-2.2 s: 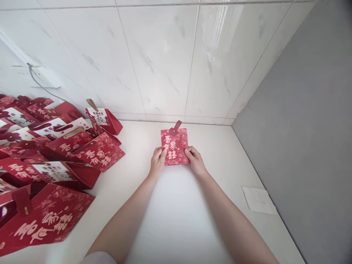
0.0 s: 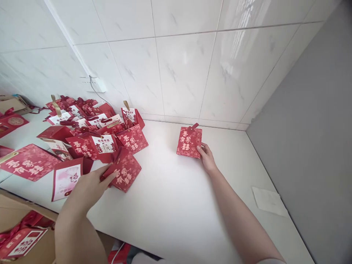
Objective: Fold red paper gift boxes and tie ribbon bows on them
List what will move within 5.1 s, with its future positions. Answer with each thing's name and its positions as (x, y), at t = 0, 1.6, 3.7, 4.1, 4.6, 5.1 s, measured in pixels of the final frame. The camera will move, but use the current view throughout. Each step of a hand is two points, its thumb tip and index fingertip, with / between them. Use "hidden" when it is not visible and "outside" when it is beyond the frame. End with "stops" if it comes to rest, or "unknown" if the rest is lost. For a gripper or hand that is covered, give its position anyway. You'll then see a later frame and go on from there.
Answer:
red floral triangular gift box with strap: (189, 142) (188, 141) (200, 139) (200, 138) (179, 144) (189, 140)
red floral triangular gift box with strap: (124, 170) (199, 123) stops
red triangular gift box with white card: (107, 146) (125, 146) hidden (153, 144) (156, 128) (158, 128)
left hand: (113, 174)/(109, 167) (121, 135)/(116, 131) unknown
right hand: (199, 147)/(199, 143) (197, 144)/(196, 142) (208, 144)/(209, 143) (209, 143)/(209, 143) (186, 154)/(186, 146) (192, 151)/(198, 145)

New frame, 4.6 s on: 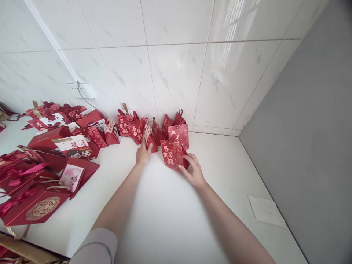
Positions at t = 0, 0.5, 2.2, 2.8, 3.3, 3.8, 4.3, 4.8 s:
red floral triangular gift box with strap: (173, 155) (184, 150) (188, 147) (188, 147) (216, 145) (206, 145) (208, 143) (217, 143)
red floral triangular gift box with strap: (179, 135) (179, 135) (179, 135) (179, 135) (179, 135) (179, 135) (179, 135) (204, 134)
red triangular gift box with white card: (150, 137) (163, 129) stops
red triangular gift box with pink card: (76, 176) (76, 176) hidden (118, 135) (159, 148) (175, 146) (175, 146) (185, 143)
red triangular gift box with white patterned tag: (112, 133) (112, 133) (112, 133) hidden hidden (149, 134) (153, 125) (153, 126)
red gift box with round gold emblem and ribbon: (37, 206) (37, 206) hidden (126, 161) stops
left hand: (151, 143)/(144, 136) (115, 170)/(105, 160) unknown
right hand: (181, 166)/(181, 156) (187, 161)/(193, 154) (192, 155)/(196, 152) (193, 155)/(198, 151) (221, 154)/(225, 152) (214, 152)/(217, 150) (216, 153)/(217, 149) (221, 155)/(224, 150)

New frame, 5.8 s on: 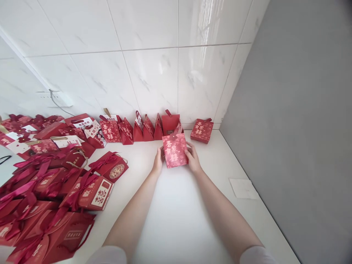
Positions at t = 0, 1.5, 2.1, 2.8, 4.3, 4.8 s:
red floral triangular gift box with strap: (175, 150) (171, 159) (175, 162) stops
red gift box with cream label and ribbon bow: (95, 192) (95, 192) (95, 192) (107, 166) (121, 155) (117, 156)
red gift box with cream label and ribbon bow: (63, 235) (63, 235) (63, 235) (79, 197) (93, 183) (78, 189)
left hand: (161, 148)/(167, 145) (160, 159)/(161, 151) (121, 179)/(120, 163) (113, 173)/(99, 164) (104, 169)/(100, 155) (113, 163)/(113, 153)
right hand: (187, 149)/(188, 142) (181, 162)/(183, 154) (184, 164)/(182, 161) stops

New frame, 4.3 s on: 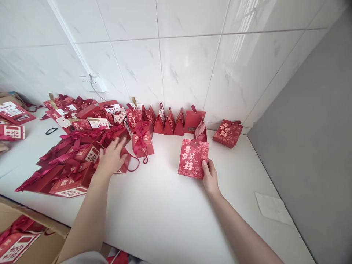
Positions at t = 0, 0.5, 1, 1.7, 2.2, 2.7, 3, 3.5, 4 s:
red floral triangular gift box with strap: (193, 158) (193, 158) (197, 156) (190, 151) (186, 150) (184, 154) (185, 153) (183, 153) (187, 159)
red gift box with cream label and ribbon bow: (142, 142) (139, 142) (134, 142) stops
red gift box with cream label and ribbon bow: (117, 163) (105, 165) (109, 162) stops
left hand: (127, 152)/(125, 139) (136, 148)/(136, 138) (190, 169)/(185, 150) (180, 158)/(184, 150) (177, 152)/(181, 149) (175, 156)/(181, 161) (180, 160)/(177, 148) (176, 154)/(170, 153) (174, 159)/(170, 166)
right hand: (205, 162)/(202, 158) (205, 162)/(201, 158) (209, 160)/(203, 157) (202, 156)/(196, 150) (198, 154)/(193, 151) unknown

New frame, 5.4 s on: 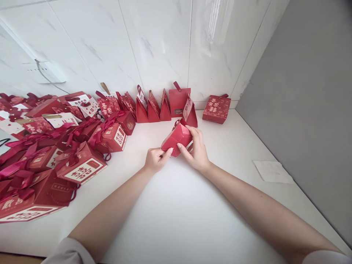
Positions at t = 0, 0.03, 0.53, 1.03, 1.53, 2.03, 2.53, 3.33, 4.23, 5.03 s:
red floral triangular gift box with strap: (177, 139) (177, 139) (177, 140) (172, 128) (170, 126) (174, 134) (177, 134) stops
left hand: (172, 151)/(170, 160) (172, 151)/(170, 161) (168, 149)/(167, 163) (162, 143)/(163, 145) (163, 146)/(150, 128) (164, 141)/(159, 133) (176, 152)/(156, 129) (173, 150)/(153, 127) (173, 150)/(158, 125) (171, 151)/(157, 126)
right hand: (179, 145)/(186, 126) (180, 145)/(186, 127) (180, 145)/(186, 127) (180, 147)/(181, 130) (184, 151)/(175, 147) (177, 148)/(186, 126) (192, 136)/(197, 122) (192, 137)/(198, 123) (204, 128)/(201, 130) (194, 134)/(198, 122)

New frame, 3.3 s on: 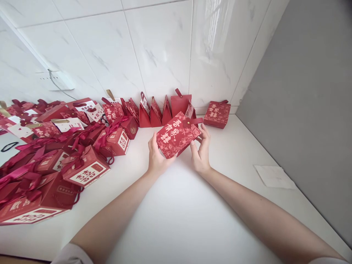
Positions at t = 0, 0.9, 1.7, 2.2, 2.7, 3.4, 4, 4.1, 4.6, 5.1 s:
red floral triangular gift box with strap: (178, 135) (180, 137) (179, 136) (177, 134) (179, 136) (182, 140) (174, 133) (171, 134) (164, 129) (177, 139)
left hand: (176, 154)/(156, 132) (175, 154)/(161, 130) (174, 155)/(160, 130) (172, 153)/(157, 130) (175, 155)/(160, 131) (176, 156)/(168, 134) (173, 150)/(156, 130) (169, 147)/(158, 131) (149, 138)/(169, 136) unknown
right hand: (194, 141)/(199, 128) (205, 132)/(202, 134) (195, 139)/(199, 127) (192, 141)/(196, 128) (195, 139)/(198, 130) (199, 134)/(197, 130) (204, 129)/(189, 130) (201, 131)/(187, 131) (182, 148)/(179, 135) (185, 141)/(181, 144)

